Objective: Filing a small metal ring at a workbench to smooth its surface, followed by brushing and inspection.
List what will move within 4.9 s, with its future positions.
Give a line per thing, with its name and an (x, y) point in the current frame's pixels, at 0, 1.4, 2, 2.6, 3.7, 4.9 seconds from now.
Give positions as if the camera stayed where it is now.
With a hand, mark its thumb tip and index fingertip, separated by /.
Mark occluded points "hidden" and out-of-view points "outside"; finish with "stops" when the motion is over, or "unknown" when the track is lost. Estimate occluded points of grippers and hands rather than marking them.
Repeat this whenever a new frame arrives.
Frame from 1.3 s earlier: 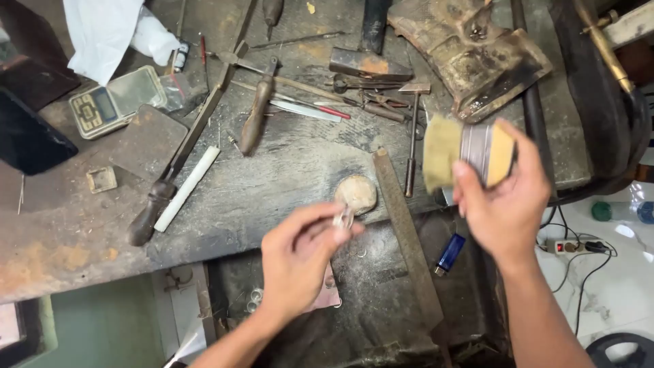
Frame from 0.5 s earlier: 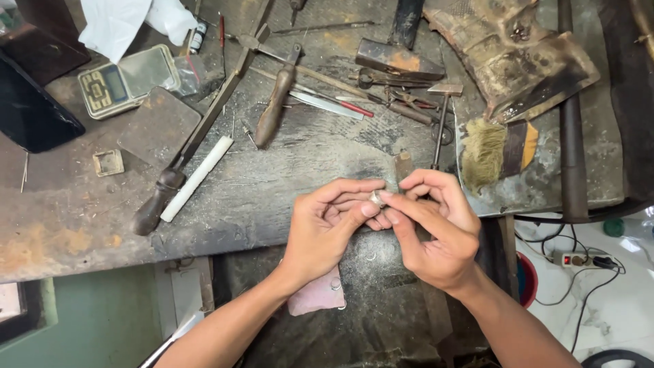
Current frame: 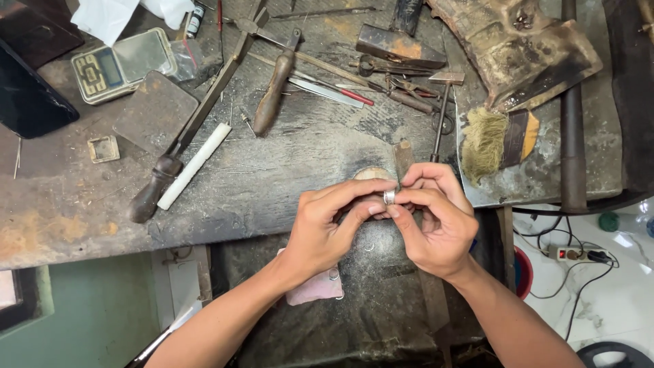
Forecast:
left hand: (379, 199)/(390, 181) (385, 205)/(390, 183) (383, 206)/(383, 192) (381, 206)/(381, 192) (390, 210)/(393, 201) (388, 212)/(390, 199)
right hand: (393, 201)/(397, 200) (389, 197)/(397, 183) (391, 201)/(397, 192) (393, 202)/(397, 193) (393, 209)/(393, 209) (396, 213)/(393, 213)

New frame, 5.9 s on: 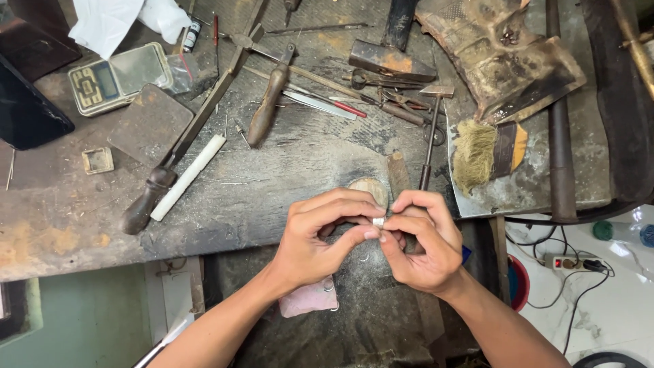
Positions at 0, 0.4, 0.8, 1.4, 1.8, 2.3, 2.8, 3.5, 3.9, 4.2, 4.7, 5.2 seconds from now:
small silver ring: (378, 221) (379, 221) (377, 203) (388, 184) (387, 185) stops
long flat metal file: (428, 305) (428, 305) (428, 305) (428, 305) (425, 234) (417, 260) (403, 204) (429, 123) (411, 263) (400, 174) (424, 166) (402, 195)
left hand: (379, 225)/(380, 214) (379, 225)/(380, 216) (375, 213)/(369, 200) (383, 191)/(386, 174) (381, 193)/(379, 186) (380, 198)/(371, 191) (380, 196)/(364, 195) (384, 195)/(368, 196) (381, 193)/(364, 196) (381, 195)/(366, 194) (384, 195)/(374, 197) (380, 193)/(364, 195)
right hand: (384, 225)/(387, 225) (384, 223)/(386, 225) (400, 233)/(403, 233) (411, 316)/(431, 291) (419, 306)/(431, 281) (429, 341)/(423, 312) (403, 297)/(411, 269) (413, 232)/(419, 201) (417, 341)/(415, 316) (397, 272)/(406, 243) (415, 263)/(425, 235) (407, 287)/(415, 257)

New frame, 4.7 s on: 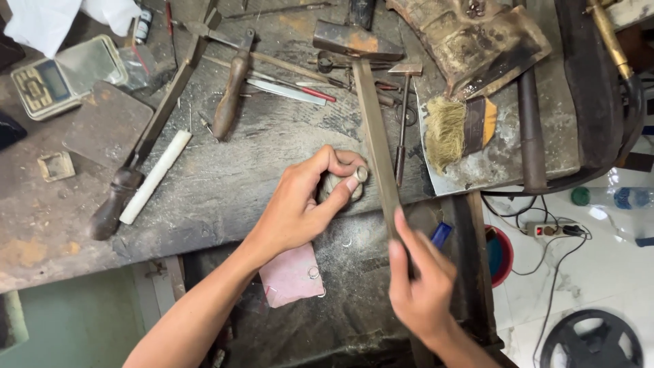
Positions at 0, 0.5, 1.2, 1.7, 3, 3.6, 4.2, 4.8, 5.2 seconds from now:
long flat metal file: (379, 148) (367, 183) (390, 216) (335, 97) (383, 172) (337, 97) (388, 246) (373, 126) (379, 222)
right hand: (392, 245)/(399, 216) (386, 268)/(391, 238) (412, 303)/(416, 274) (365, 182)/(358, 155) (400, 265)/(407, 235) (362, 181)/(359, 157) (403, 319)/(401, 294) (391, 229)/(396, 199) (393, 296)/(398, 270)

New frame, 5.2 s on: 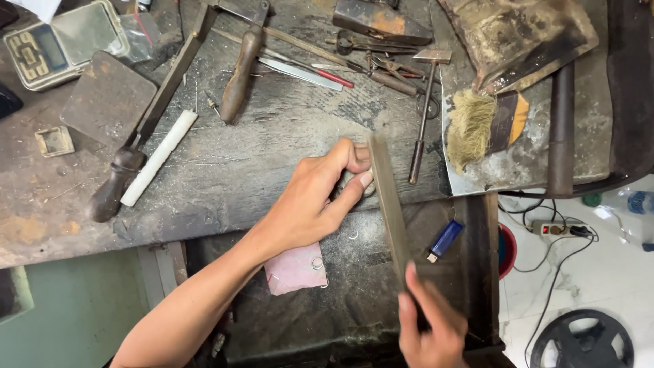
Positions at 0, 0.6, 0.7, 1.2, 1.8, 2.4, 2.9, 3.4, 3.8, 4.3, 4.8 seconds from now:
small silver ring: (378, 168) (378, 169) (375, 168) hidden hidden (376, 169) (377, 169) (378, 170) (378, 196) (382, 197) (381, 191)
long flat metal file: (393, 220) (407, 185) (403, 230) (362, 85) (393, 214) (400, 203) (365, 76) (402, 216) (389, 149) stops
left hand: (368, 176)/(351, 179) (370, 175)/(353, 176) (366, 173)/(355, 175) (370, 177)/(353, 179) (368, 175)/(353, 177) (368, 174)/(365, 170) (372, 176)/(351, 181) (369, 178)/(379, 157) (369, 203)/(373, 188) (368, 200)/(384, 183) (368, 198)/(384, 179)
right hand: (401, 295)/(409, 270) (417, 280)/(427, 252) (419, 311)/(421, 285) (383, 181)/(386, 149) (404, 291)/(411, 265) (409, 289)/(418, 261) (383, 183)/(386, 151) (402, 275)/(434, 249) (402, 220)/(416, 192) (378, 204)/(387, 197) (376, 202)/(400, 181)

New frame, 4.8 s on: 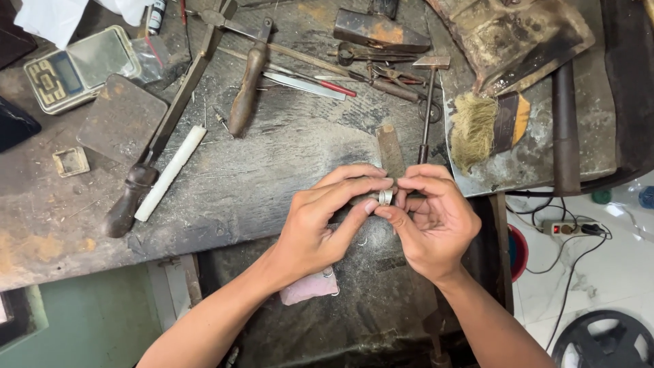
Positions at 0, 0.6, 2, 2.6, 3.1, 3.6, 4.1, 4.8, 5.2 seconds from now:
small silver ring: (385, 196) (383, 195) (383, 195) (382, 194) (381, 195) (380, 198) (382, 196) (381, 178) (381, 173)
left hand: (373, 204)/(387, 184) (371, 199)/(387, 181) (374, 199)/(387, 183) (375, 198)/(384, 182) (378, 205)/(382, 184) (380, 204)/(377, 190) (379, 203)/(386, 186) (384, 189)/(382, 174) (382, 183)/(376, 167)
right hand: (381, 208)/(403, 185) (378, 206)/(401, 182) (384, 206)/(403, 202) (382, 203)/(395, 187) (384, 202)/(394, 187) (393, 198)/(391, 194) (391, 199)/(389, 198) (410, 227)/(441, 228) (402, 310)/(432, 281)

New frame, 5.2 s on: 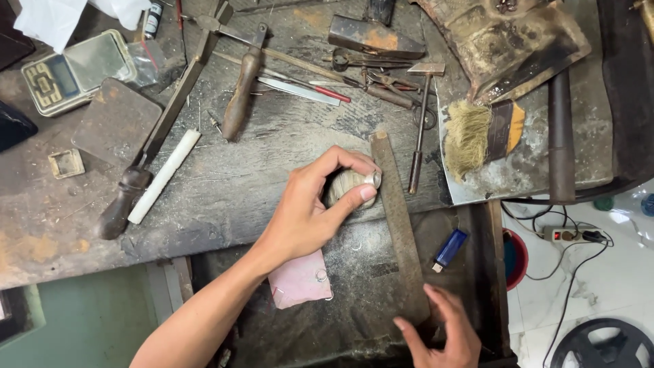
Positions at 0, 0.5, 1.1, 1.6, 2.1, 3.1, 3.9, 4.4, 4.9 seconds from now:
long flat metal file: (401, 225) (426, 229) (399, 245) (370, 146) (387, 122) (363, 101) (380, 166) (397, 196) (385, 168)
left hand: (373, 189)/(368, 173) (370, 187)/(361, 187) (367, 187)/(352, 188) (366, 184)/(349, 187) (369, 184)/(359, 186) (368, 186)/(348, 190) stops
right hand: (395, 316)/(426, 287) (428, 304)/(437, 274) (413, 315)/(416, 291) (393, 252)/(398, 222) (400, 236)/(410, 203) (379, 205)/(384, 175) (391, 263)/(401, 235) (402, 287)/(412, 258) (390, 264)/(401, 233)

